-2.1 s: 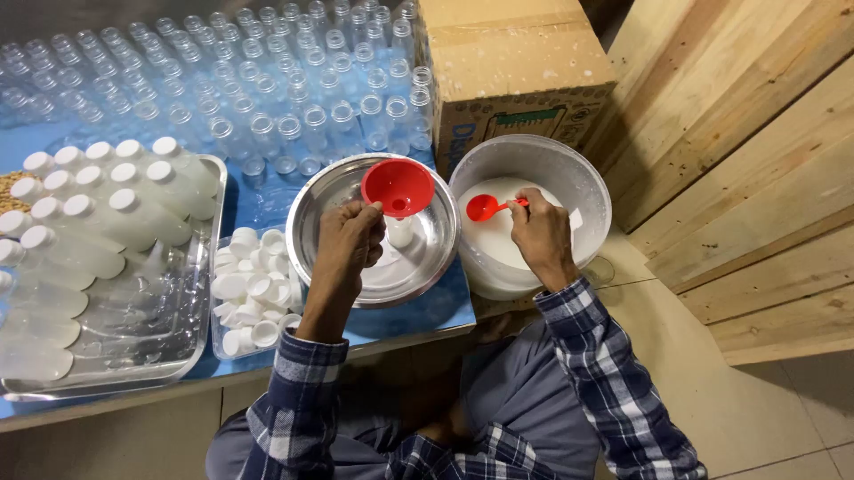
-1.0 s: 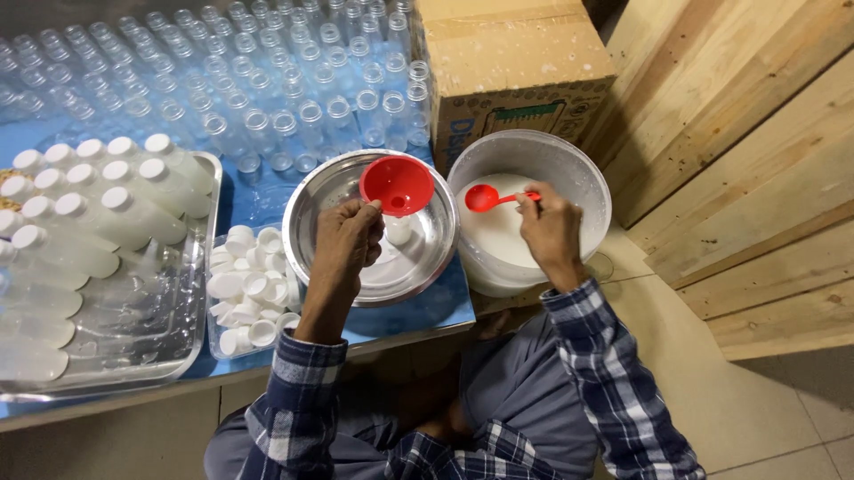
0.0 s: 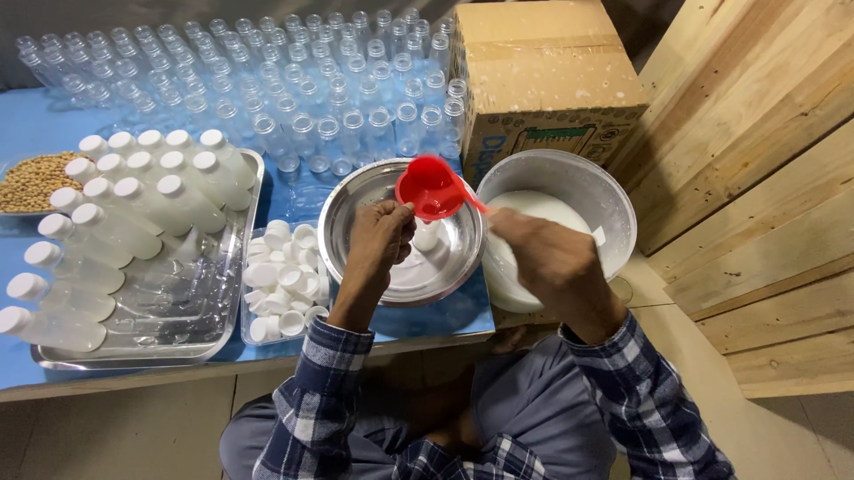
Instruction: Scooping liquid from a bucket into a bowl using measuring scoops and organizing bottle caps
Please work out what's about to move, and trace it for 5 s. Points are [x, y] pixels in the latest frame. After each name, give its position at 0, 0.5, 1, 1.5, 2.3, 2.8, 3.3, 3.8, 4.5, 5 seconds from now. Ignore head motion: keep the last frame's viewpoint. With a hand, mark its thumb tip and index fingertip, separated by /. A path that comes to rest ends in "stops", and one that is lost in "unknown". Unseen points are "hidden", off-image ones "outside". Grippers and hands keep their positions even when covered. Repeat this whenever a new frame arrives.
red plastic ladle: [447, 183] [527, 218] [523, 222] [522, 223] [533, 208] [506, 166] [447, 188] [521, 210] [519, 215] [525, 206]
right hand: [508, 231]/[493, 214] [542, 218]/[551, 214] [534, 221]/[542, 217] [534, 222]/[541, 218] [553, 210]/[561, 205] [554, 185]/[563, 170] [498, 222]/[474, 216] [536, 210]/[543, 204] [531, 216]/[536, 208] [555, 208]/[560, 202]

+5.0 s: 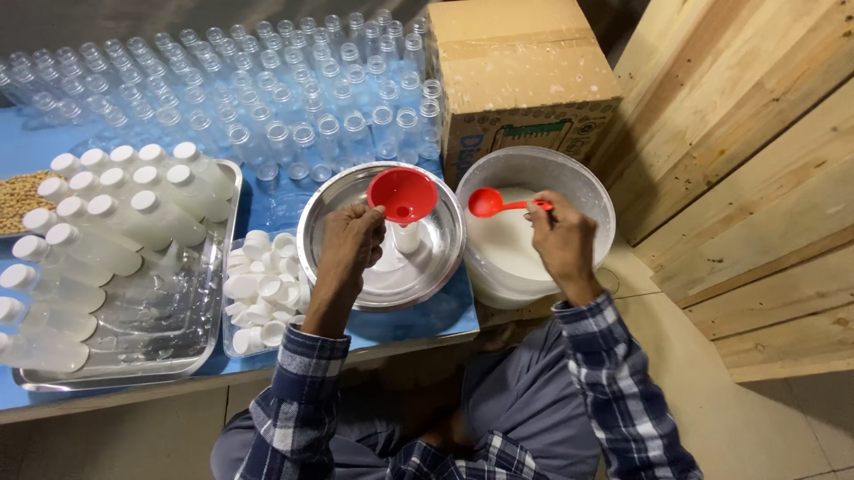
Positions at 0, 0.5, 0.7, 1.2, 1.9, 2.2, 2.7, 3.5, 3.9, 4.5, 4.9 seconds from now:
red plastic ladle: [502, 204] [434, 181] [410, 194] [504, 193] [514, 193] [501, 167] [414, 189] [502, 209] [501, 210] [514, 192] [496, 161]
right hand: [531, 204]/[536, 198] [477, 210]/[474, 194] [460, 233]/[441, 229] [532, 193]/[537, 184] [533, 190]/[540, 183] [553, 163]/[555, 157] [458, 216]/[450, 212] [513, 207]/[520, 202] [512, 209]/[519, 203] [530, 197]/[537, 188] [542, 170]/[548, 160]

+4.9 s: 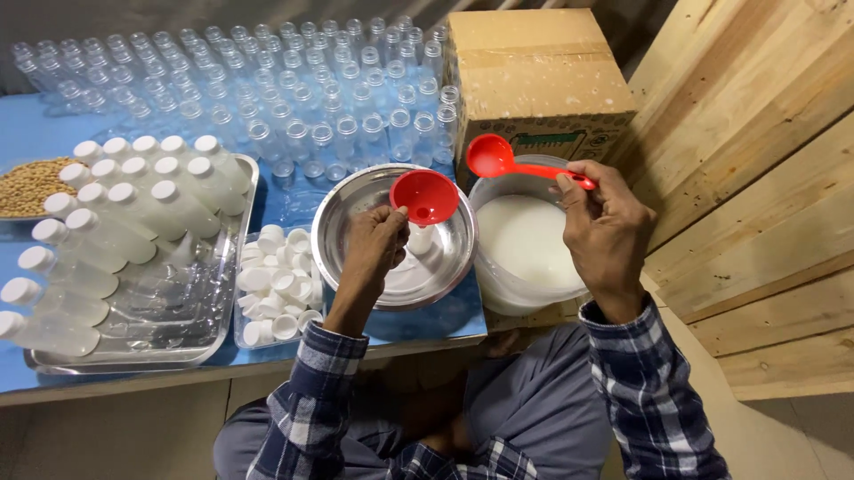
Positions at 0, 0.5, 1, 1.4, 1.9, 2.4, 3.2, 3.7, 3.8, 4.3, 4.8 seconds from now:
red plastic ladle: [518, 165] [441, 195] [510, 212] [510, 217] [514, 214] [499, 169] [515, 204] [509, 222] [508, 222] [517, 193] [438, 198]
right hand: [563, 176]/[569, 167] [491, 237]/[486, 216] [528, 212]/[533, 206] [521, 215]/[528, 210] [528, 213]/[535, 207] [544, 181]/[551, 170] [540, 209]/[547, 200] [522, 221]/[529, 214] [522, 221]/[530, 215] [554, 192]/[557, 186] [481, 235]/[466, 231]

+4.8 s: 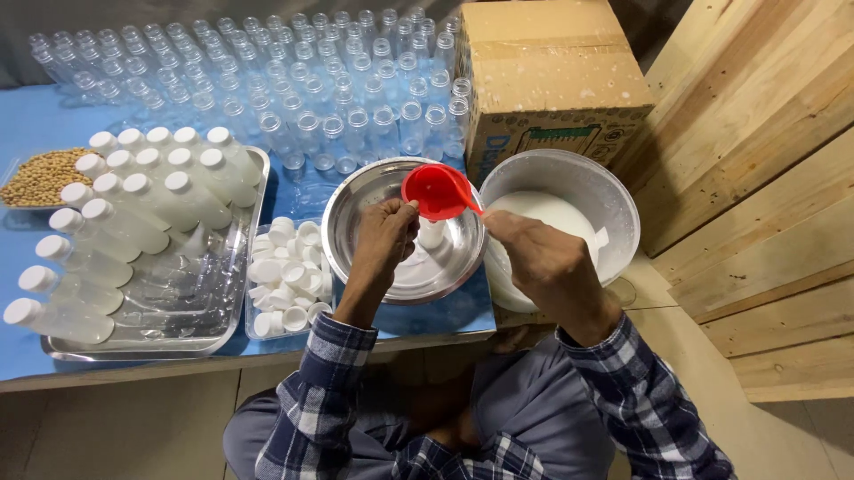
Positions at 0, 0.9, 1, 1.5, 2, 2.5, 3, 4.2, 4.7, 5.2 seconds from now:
red plastic ladle: [452, 188] [523, 221] [523, 222] [535, 206] [496, 162] [451, 187] [491, 170] [541, 204] [506, 167] [465, 182]
right hand: [494, 227]/[479, 223] [536, 219]/[544, 215] [535, 220]/[543, 216] [557, 207]/[563, 202] [550, 184]/[558, 169] [490, 226]/[479, 216] [542, 210]/[548, 196] [556, 212]/[563, 203] [559, 198]/[570, 183] [511, 229]/[508, 220]

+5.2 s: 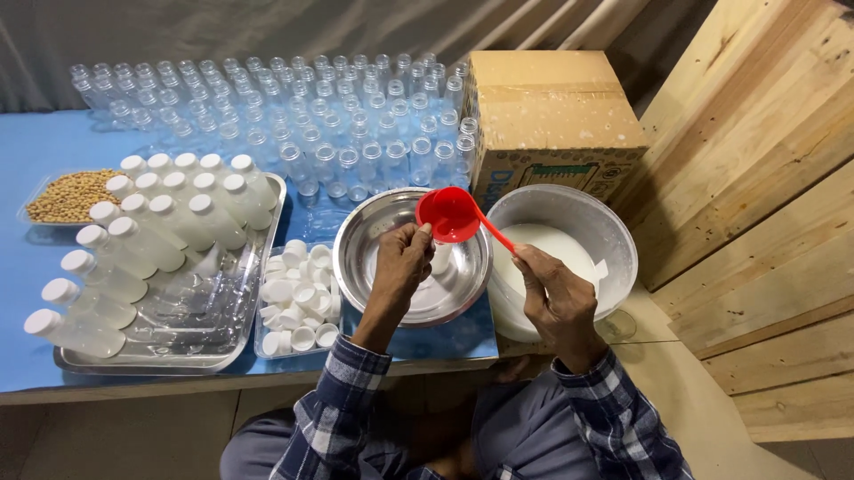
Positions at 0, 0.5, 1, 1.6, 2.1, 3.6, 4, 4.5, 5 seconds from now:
red plastic funnel: [447, 224] [448, 220] [448, 212] [412, 215] [407, 223] stops
red plastic ladle: [475, 216] [478, 213] [475, 207] [428, 204] [428, 217] [429, 226] stops
left hand: [425, 223]/[429, 247] [425, 218]/[428, 244] [423, 212]/[429, 239] [394, 216]/[399, 239] [406, 247]/[399, 257] [373, 279]/[356, 267] [317, 314]/[305, 302] [303, 328]/[293, 315] [384, 249]/[373, 235]
right hand: [518, 261]/[515, 252] [521, 258]/[522, 248] [519, 254]/[522, 246] [473, 220]/[476, 212] [469, 227]/[474, 220] [323, 244]/[318, 237] [323, 249]/[319, 236] [336, 243]/[315, 228] [334, 241]/[319, 225]

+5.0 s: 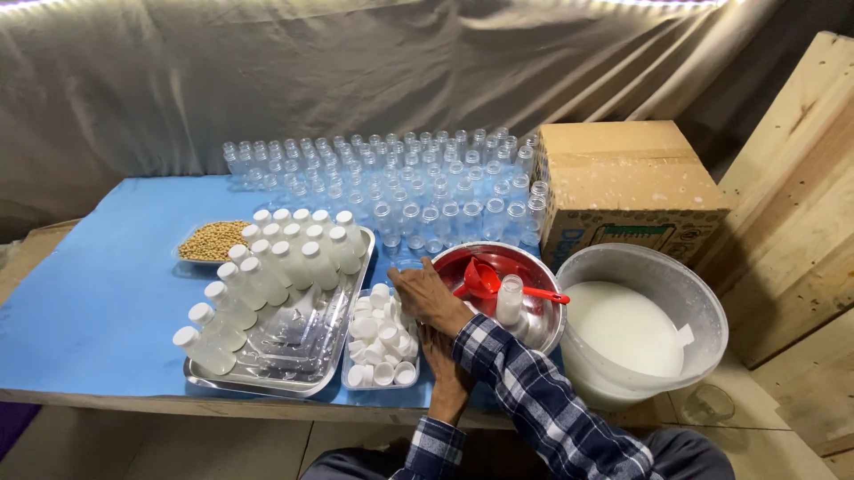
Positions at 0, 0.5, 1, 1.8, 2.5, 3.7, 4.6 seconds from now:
white bottle cap: hidden [424, 302] [456, 296] [508, 286] [503, 289] [501, 286] [501, 281]
left hand: [456, 302]/[447, 289] [425, 308]/[423, 295] [485, 322]/[503, 318] [517, 299]/[504, 284] [511, 307]/[506, 287] [512, 310]/[504, 286] [511, 309]/[501, 280]
right hand: [408, 293]/[397, 279] [427, 285]/[431, 276] [492, 339]/[490, 308] [511, 296]/[498, 280] [508, 297]/[499, 285] [519, 299]/[515, 279] [513, 289]/[512, 282]

